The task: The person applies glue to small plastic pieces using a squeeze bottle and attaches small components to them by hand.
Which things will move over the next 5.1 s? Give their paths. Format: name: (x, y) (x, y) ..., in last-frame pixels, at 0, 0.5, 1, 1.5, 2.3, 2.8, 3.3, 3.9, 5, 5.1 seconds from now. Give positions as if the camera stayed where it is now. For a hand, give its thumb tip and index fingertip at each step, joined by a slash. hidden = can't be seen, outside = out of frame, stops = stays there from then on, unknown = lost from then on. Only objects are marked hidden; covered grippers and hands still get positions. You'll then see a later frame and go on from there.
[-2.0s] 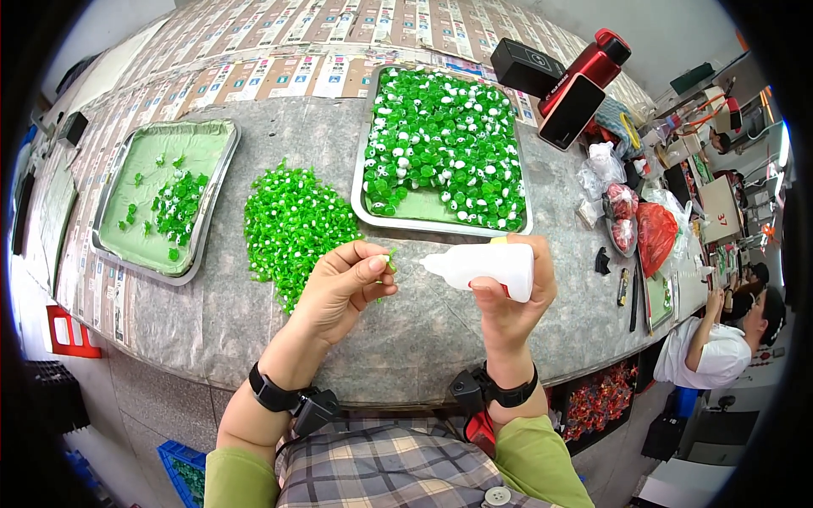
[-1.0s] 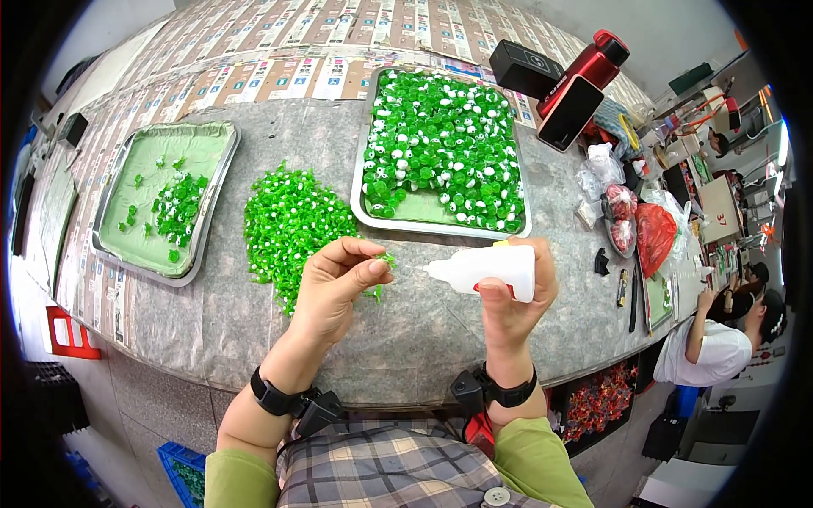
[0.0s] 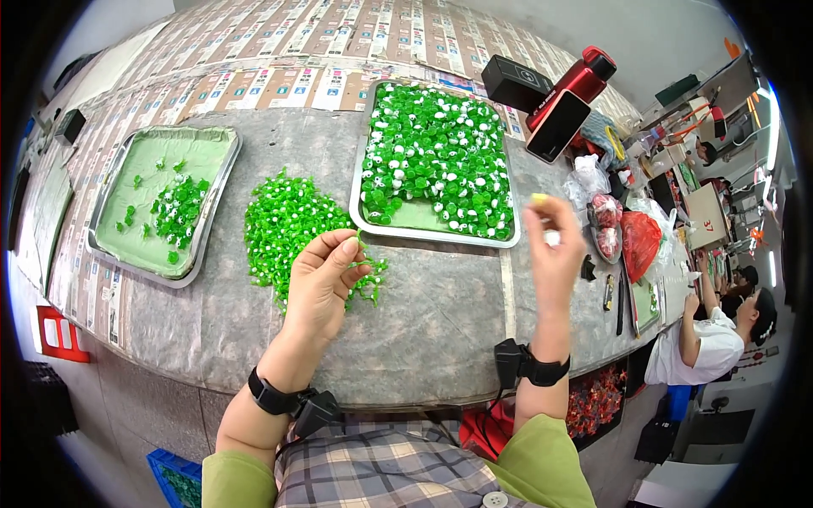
small green plastic stem: (358, 235) (359, 233) (366, 242) (395, 268) (389, 264) (392, 266) (393, 274) (393, 270) hidden hidden
green and white eye piece: hidden hidden (397, 243) (400, 276) (412, 261) (404, 265) (403, 272) (400, 267) hidden hidden
left hand: (349, 245)/(351, 238) (348, 240)/(352, 233) (352, 247)/(355, 240) (385, 269)/(389, 262) (376, 262)/(376, 257) (383, 267)/(382, 262) (386, 279)/(385, 272) (386, 275)/(382, 268) stops
right hand: (528, 216)/(537, 203) (392, 222)/(394, 213) (406, 254)/(405, 240) (404, 287)/(408, 249) (418, 265)/(417, 249) (411, 273)/(410, 256) (410, 277)/(399, 257) (408, 268)/(397, 256) (406, 268)/(412, 260) (405, 269)/(411, 260)

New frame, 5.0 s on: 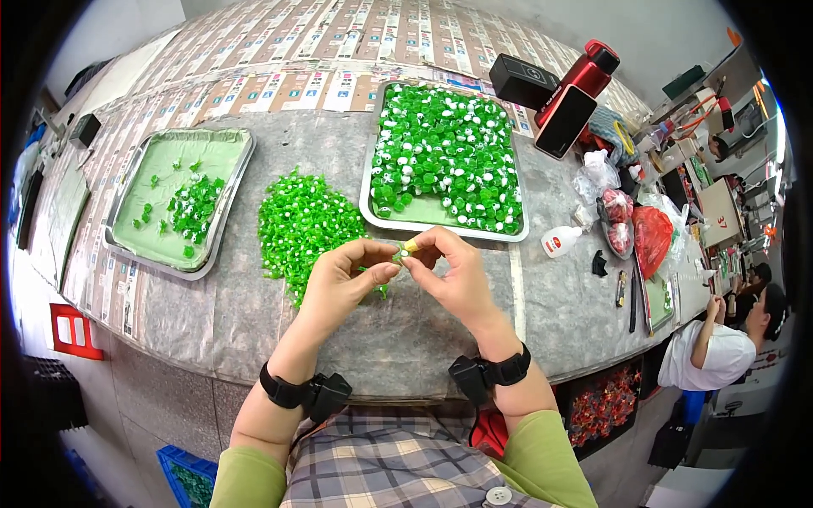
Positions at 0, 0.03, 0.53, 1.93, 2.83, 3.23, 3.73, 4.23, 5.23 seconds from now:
white glue squeeze bottle: (560, 240) (560, 240) (560, 240) (561, 242) (500, 250) (486, 274) (475, 275) (482, 266) (550, 211)
small green plastic stem: (400, 257) (400, 257) (400, 266) (385, 255) (384, 262) (389, 266) (387, 267) (385, 263) (382, 257)
left hand: (388, 262)/(389, 256) (390, 261)/(392, 256) (391, 260)/(395, 262) (368, 253)/(378, 243) (371, 260)/(376, 258) (374, 262)/(377, 261) (374, 263)/(380, 262) (372, 259)/(377, 267) (370, 259)/(372, 250)
right hand: (409, 259)/(415, 251) (409, 259)/(415, 251) (407, 261)/(405, 253) (566, 236)/(578, 225) (482, 260)/(511, 229) (468, 288)/(500, 249) (448, 288)/(487, 250) (463, 276)/(496, 246) (540, 216)/(558, 205)

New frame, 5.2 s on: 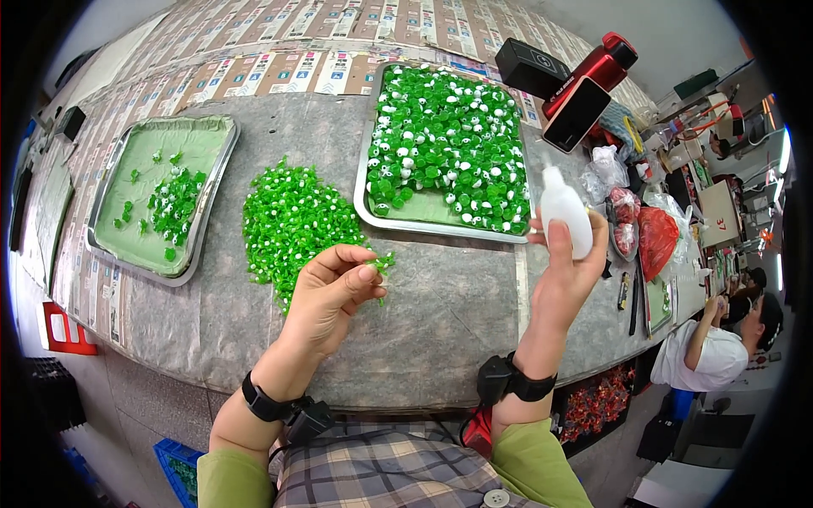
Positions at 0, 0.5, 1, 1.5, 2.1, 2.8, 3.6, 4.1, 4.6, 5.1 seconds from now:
white glue squeeze bottle: (564, 216) (566, 224) (566, 224) (566, 224) (566, 224) (566, 224) (566, 224) (566, 224) (566, 224) (544, 224)
small green plastic stem: (379, 265) (375, 260) (377, 257) (382, 264) (385, 268) (392, 281) hidden hidden hidden hidden
small green plastic stem: hidden hidden hidden hidden hidden hidden hidden (398, 274) (377, 262) (378, 262)
left hand: (366, 268)/(367, 256) (360, 262)/(362, 253) (361, 259)/(364, 250) (366, 264)/(371, 256) (372, 270)/(373, 263) (385, 289)/(382, 280) (195, 204)/(212, 188) (382, 275)/(386, 265) (361, 259)/(370, 249) (364, 262)/(372, 257)
right hand: (556, 224)/(574, 211) (579, 216)/(602, 211) (405, 206)/(403, 193) (408, 271)/(403, 254) (409, 280)/(409, 257) (410, 279)/(396, 265) (386, 295)/(393, 282) (421, 266)/(423, 256) (560, 223)/(568, 216) (554, 249)/(560, 209)

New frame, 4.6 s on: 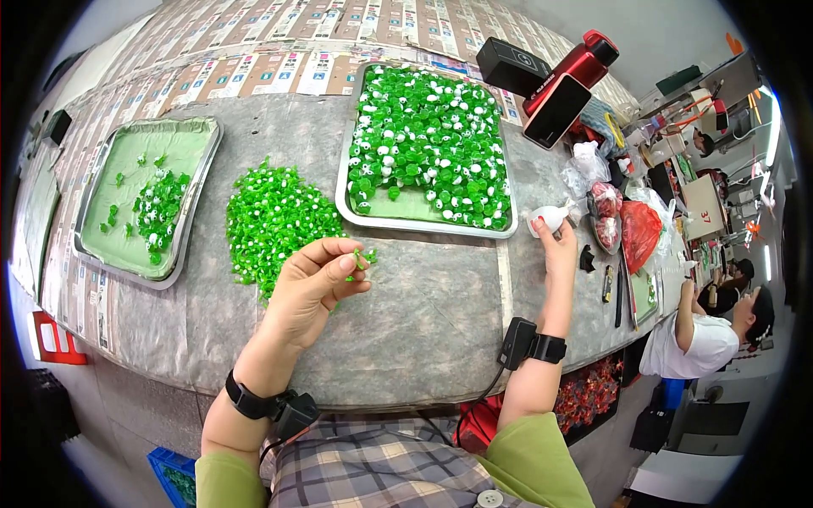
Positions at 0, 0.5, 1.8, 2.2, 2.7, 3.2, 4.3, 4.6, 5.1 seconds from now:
white glue squeeze bottle: (547, 220) (526, 218) (461, 265) (465, 272) (465, 267) (563, 209) (547, 222) stops
green and white eye piece: hidden hidden hidden hidden hidden hidden (386, 233) (382, 257) (388, 257)
right hand: (542, 219)/(550, 213) (534, 241)/(540, 203) (445, 288)/(488, 238) (442, 299)/(487, 247) (451, 289)/(489, 244) (557, 215)/(569, 201) (395, 234)/(391, 212) (392, 265)/(386, 244) (400, 265)/(395, 240)

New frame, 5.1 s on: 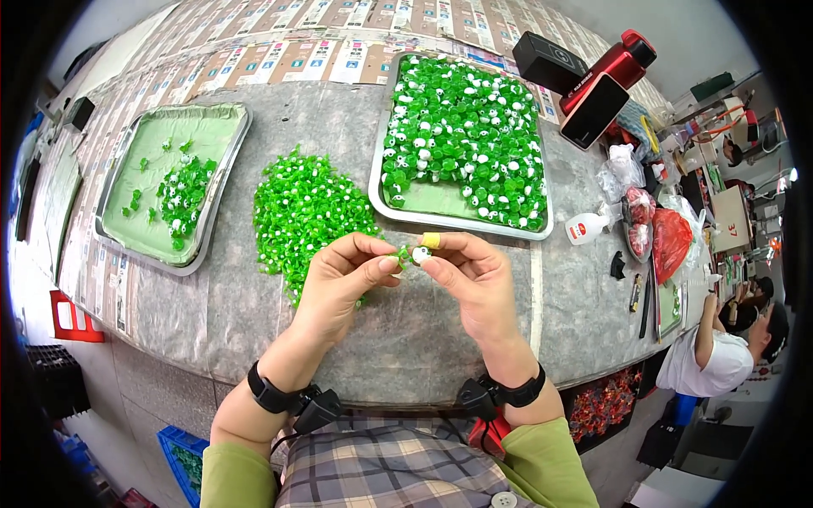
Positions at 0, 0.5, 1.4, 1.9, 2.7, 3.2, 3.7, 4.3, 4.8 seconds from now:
small green plastic stem: (403, 257) (400, 267) (408, 280) (406, 279) (413, 283) hidden hidden hidden hidden
green and white eye piece: (420, 255) (411, 264) (417, 279) (415, 275) (422, 281) hidden hidden hidden hidden
small bunch of green stems: hidden hidden hidden hidden hidden (377, 257) (405, 268) stops
left hand: (386, 260)/(387, 251) (391, 271)/(389, 262) (401, 290)/(397, 279) (401, 288)/(397, 278) (404, 291)/(402, 282) (187, 203)/(210, 176) (285, 215)/(311, 203) (366, 251)/(376, 235) (386, 260)/(391, 247)
right hand: (434, 263)/(429, 237) (417, 276)/(419, 245) (425, 286)/(419, 250) (422, 283)/(412, 262) (433, 283)/(419, 271) (391, 272)/(385, 254) (446, 250)/(448, 241) (432, 265)/(432, 255) (620, 221)/(623, 215)

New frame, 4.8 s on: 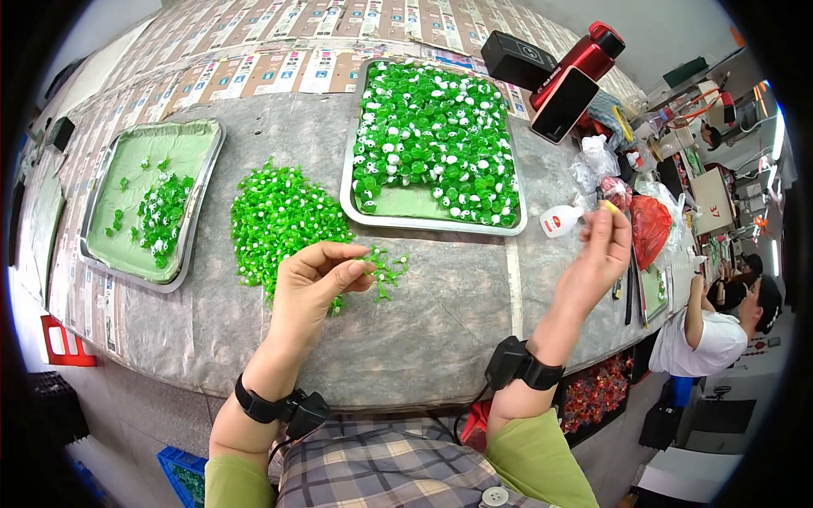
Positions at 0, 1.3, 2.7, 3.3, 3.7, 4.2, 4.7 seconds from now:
white glue squeeze bottle: (560, 220) (461, 270) (458, 270) (554, 193) (554, 217) stops
small green plastic stem: (370, 264) (361, 262) (361, 262) (343, 250) (342, 239) (333, 231) (367, 262)
left hand: (358, 265)/(363, 253) (346, 260)/(351, 255) (349, 266)/(349, 251) (333, 255)/(334, 244) (328, 244)/(330, 236) (319, 238)/(324, 230) (352, 263)/(358, 253)
right hand: (589, 211)/(593, 205) (433, 301)/(483, 247) (439, 294)/(477, 253) (551, 196)/(566, 176) (576, 210)/(605, 200) (370, 207)/(383, 185) (391, 276)/(394, 227)

